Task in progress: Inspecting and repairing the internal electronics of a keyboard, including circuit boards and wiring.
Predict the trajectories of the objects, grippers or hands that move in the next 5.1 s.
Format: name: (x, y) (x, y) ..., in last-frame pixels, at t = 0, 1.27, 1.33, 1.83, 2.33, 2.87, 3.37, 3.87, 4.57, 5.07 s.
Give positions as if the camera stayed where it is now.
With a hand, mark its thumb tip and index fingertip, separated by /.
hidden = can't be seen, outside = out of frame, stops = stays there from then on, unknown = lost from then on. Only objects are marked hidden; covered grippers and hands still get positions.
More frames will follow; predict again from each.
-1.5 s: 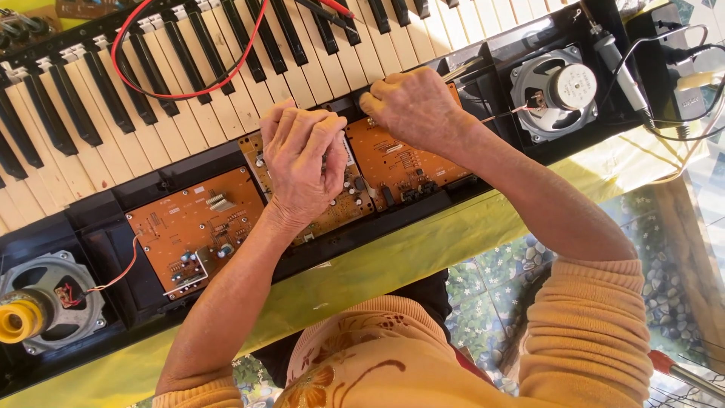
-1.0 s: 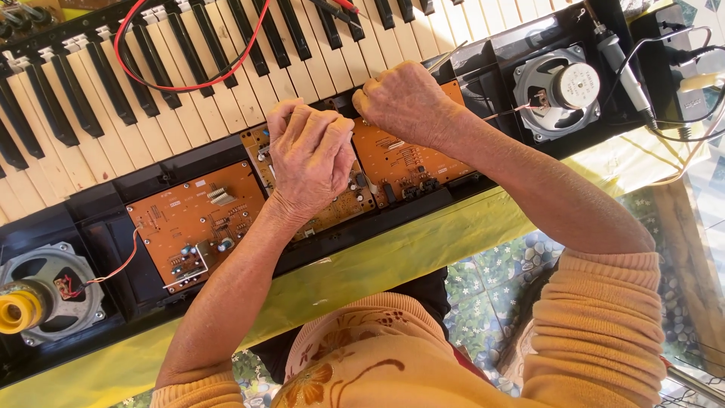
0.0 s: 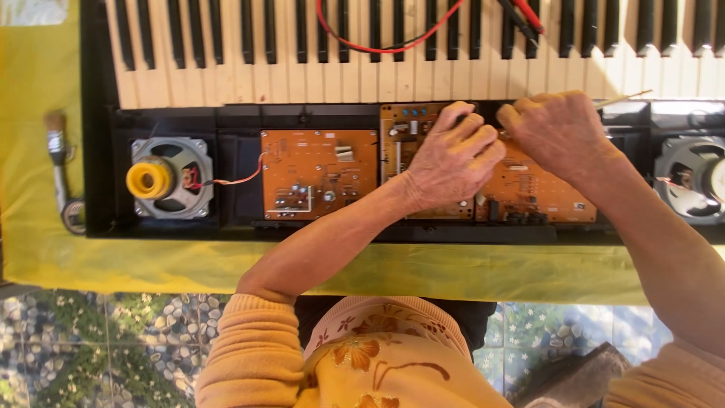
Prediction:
clear-handled tester screwdriver: (598, 104) hidden hidden (555, 169) (576, 184) (584, 185) (596, 167) (569, 149) (521, 116) (504, 125)
left hand: (496, 147)/(493, 149) (508, 143)/(503, 117) (511, 147)/(506, 115) (512, 150)/(521, 146) (508, 169)/(517, 170) (499, 177)/(507, 188) (511, 173)/(521, 172) (506, 166)/(507, 161) (491, 176)/(495, 170) (468, 124)/(480, 123)
right hand: (527, 122)/(528, 128) (559, 151)/(563, 148) (560, 158)/(553, 156) (552, 146)/(553, 143) (555, 174)/(551, 152) (567, 173)/(546, 156) (561, 166)/(561, 162) unknown

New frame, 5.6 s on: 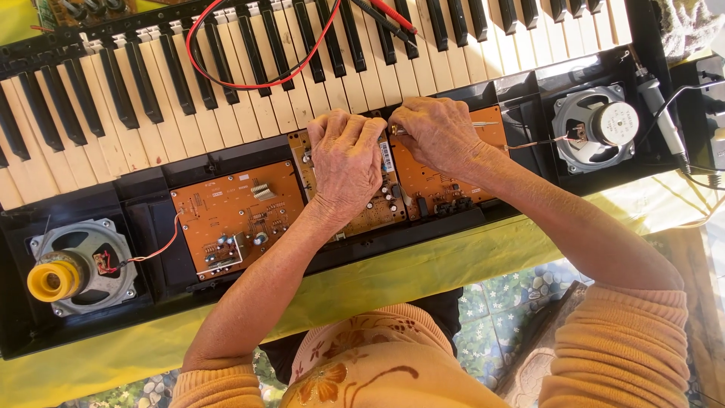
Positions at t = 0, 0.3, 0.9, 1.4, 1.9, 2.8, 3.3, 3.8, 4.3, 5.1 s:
clear-handled tester screwdriver: (403, 130) (463, 122) (471, 126) (469, 129) (418, 124) (447, 134) (443, 134) (423, 128) (419, 125) (418, 117)
left hand: (368, 135)/(382, 131) (368, 135)/(384, 132) (378, 139)/(391, 133) (377, 139)/(387, 128) (361, 131)/(378, 116) (372, 168)/(381, 139) (370, 171)/(378, 145) (381, 157)/(382, 144) (371, 148)/(377, 140) (370, 142)/(379, 145)
right hand: (403, 135)/(405, 130) (399, 130)/(404, 132) (407, 126)/(411, 131) (407, 129)/(412, 133) (410, 127)/(412, 119) (413, 132)/(417, 127) (409, 133)/(413, 126) (407, 129)/(421, 109) (398, 114)/(425, 108) (406, 105)/(425, 93)

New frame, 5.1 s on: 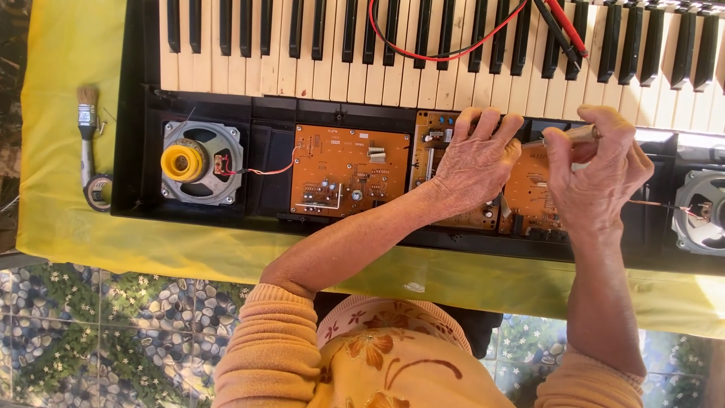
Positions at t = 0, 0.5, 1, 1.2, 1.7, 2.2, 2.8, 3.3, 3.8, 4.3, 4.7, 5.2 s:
clear-handled tester screwdriver: (561, 138) (562, 137) (567, 137) (570, 134) (574, 133) (563, 139) (553, 142) (562, 146) (566, 145) (566, 142) (554, 152) (548, 161)
left hand: (493, 146)/(502, 152) (491, 147)/(500, 154) (489, 163)/(504, 146) (486, 163)/(507, 145) (485, 162)/(516, 144) (418, 153)/(433, 153) (371, 217)/(375, 202) (368, 237)/(380, 225) (366, 249)/(383, 240) (361, 250)/(379, 238) (367, 249)/(381, 240) (377, 263)/(373, 242)
right hand: (550, 123)/(583, 118) (556, 120)/(592, 115) (569, 124)/(585, 116) (569, 121)/(583, 115) (566, 120)/(581, 115) (563, 130)/(574, 116) (532, 138)/(563, 129) (537, 140)/(566, 131) (539, 134)/(576, 130) (550, 128)/(579, 126) (542, 136)/(556, 138) (534, 143)/(546, 145)

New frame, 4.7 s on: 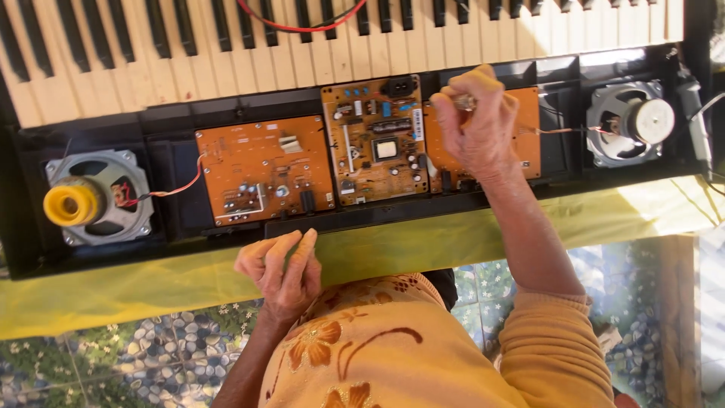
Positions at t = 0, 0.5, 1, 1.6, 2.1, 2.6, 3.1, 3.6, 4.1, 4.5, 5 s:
clear-handled tester screwdriver: (459, 103) (445, 116) (456, 119) (462, 131) (474, 139) (461, 134) (445, 103) (462, 108) (455, 114) stops
left hand: (301, 245)/(313, 233) (320, 255)/(311, 235) (310, 257)/(312, 235) (301, 262)/(308, 238) (299, 262)/(308, 237) (298, 260)/(309, 236) (298, 261)/(310, 236) (299, 262)/(309, 236) (304, 260)/(311, 235) stops
right hand: (444, 89)/(458, 88) (435, 99)/(446, 98) (430, 99)/(439, 109) (431, 107)/(445, 106) (447, 113)/(458, 123) (434, 108)/(445, 113) (442, 95)/(422, 113) (464, 142)/(434, 140) (443, 143)/(438, 129) (440, 141)/(436, 129) (437, 141)/(435, 136)

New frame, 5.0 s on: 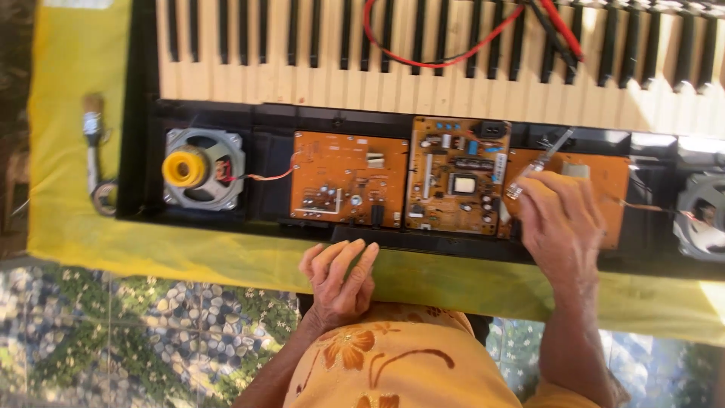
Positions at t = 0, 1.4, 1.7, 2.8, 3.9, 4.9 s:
clear-handled tester screwdriver: (538, 165) (553, 151) stops
length of thin pink wire: hidden outside outside hidden (356, 70) (303, 70)
left hand: (365, 266)/(378, 248) outside outside unknown
right hand: (521, 188)/(521, 182) (448, 126)/(443, 122) (449, 125)/(443, 123) (449, 123)/(446, 113) (486, 97)/(463, 106) (458, 157)/(416, 140)

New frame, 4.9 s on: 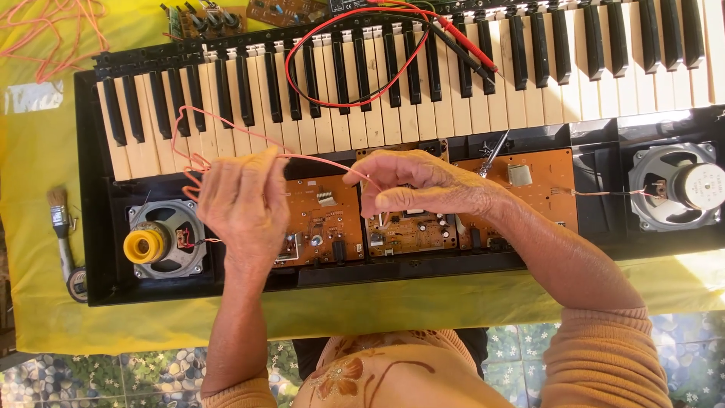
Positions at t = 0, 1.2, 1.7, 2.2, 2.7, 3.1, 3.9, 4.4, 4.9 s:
length of thin pink wire: (221, 142) (232, 166) (245, 164) (238, 172) stops
left hand: (281, 158)/(278, 154) (265, 196)/(263, 194) (276, 196)/(275, 192) (362, 202)/(353, 187) (371, 181)/(370, 177) (376, 186)/(372, 185) (368, 179)/(371, 186) (363, 175)/(367, 185) (363, 175)/(369, 181)
right hand: (380, 195)/(347, 180) (405, 127)/(385, 131) (396, 145)/(385, 143) (375, 179)/(370, 171) (365, 189)/(366, 175) (365, 193)/(365, 183) (372, 183)/(364, 177) (370, 183)/(367, 174) (369, 178)/(370, 183)

